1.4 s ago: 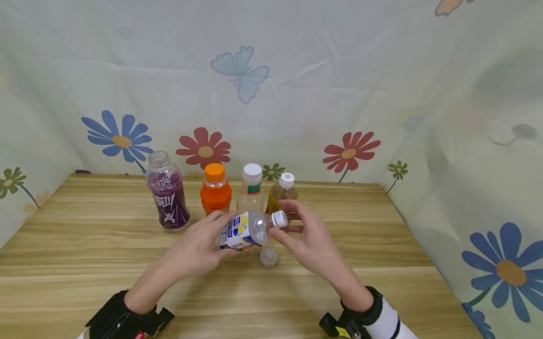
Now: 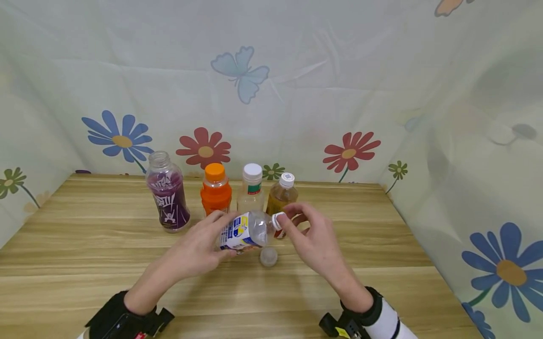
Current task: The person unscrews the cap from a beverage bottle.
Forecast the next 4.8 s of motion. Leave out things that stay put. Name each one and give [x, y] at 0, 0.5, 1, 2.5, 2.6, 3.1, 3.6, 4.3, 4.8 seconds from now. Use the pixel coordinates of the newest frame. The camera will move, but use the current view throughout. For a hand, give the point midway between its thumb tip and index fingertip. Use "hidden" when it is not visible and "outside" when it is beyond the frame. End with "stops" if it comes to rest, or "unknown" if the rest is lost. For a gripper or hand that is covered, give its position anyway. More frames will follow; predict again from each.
small white bottle cap: [279, 220] [280, 220] [280, 218] [280, 219] [280, 219] [279, 221] [284, 217] [286, 250] [284, 256]
right hand: [283, 214] [281, 218] [279, 216] [280, 217] [280, 219] [281, 217] [285, 216] [289, 248] [287, 255]

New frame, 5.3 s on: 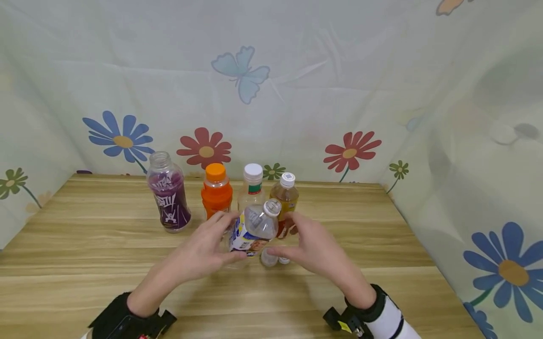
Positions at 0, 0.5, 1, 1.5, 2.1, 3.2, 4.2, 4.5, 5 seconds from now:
clear bottle with blue and white label: [252, 230] [258, 229] [279, 226] [312, 216] [317, 207] [319, 202] stops
orange bottle: [216, 198] [216, 198] [216, 198] [216, 198] [218, 199] [220, 205] [242, 232] [244, 238] [247, 235]
orange bottle cap: [216, 170] [216, 170] [216, 170] [216, 170] [215, 171] [227, 177] [267, 217] [272, 225] [281, 222]
left hand: [251, 232] [256, 236] [244, 216] [223, 195] [223, 187] [231, 195] [255, 228] [259, 235] [256, 233]
right hand: [276, 234] [270, 224] [288, 212] [319, 202] [325, 195] [340, 177] [276, 217] [271, 222] [278, 219]

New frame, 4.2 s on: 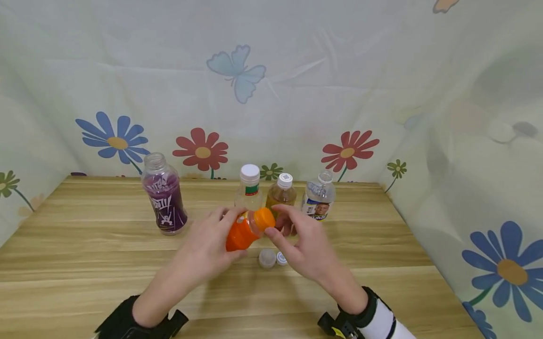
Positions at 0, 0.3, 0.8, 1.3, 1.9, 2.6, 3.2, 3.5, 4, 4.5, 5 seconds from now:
orange bottle cap: [264, 218] [269, 227] [279, 223] [281, 228] [283, 226] [282, 226] [277, 224] stops
left hand: [252, 229] [256, 236] [254, 235] [256, 240] [256, 239] [254, 241] [252, 239] stops
right hand: [273, 218] [268, 223] [276, 220] [287, 226] [286, 228] [284, 231] [277, 226] [276, 218] stops

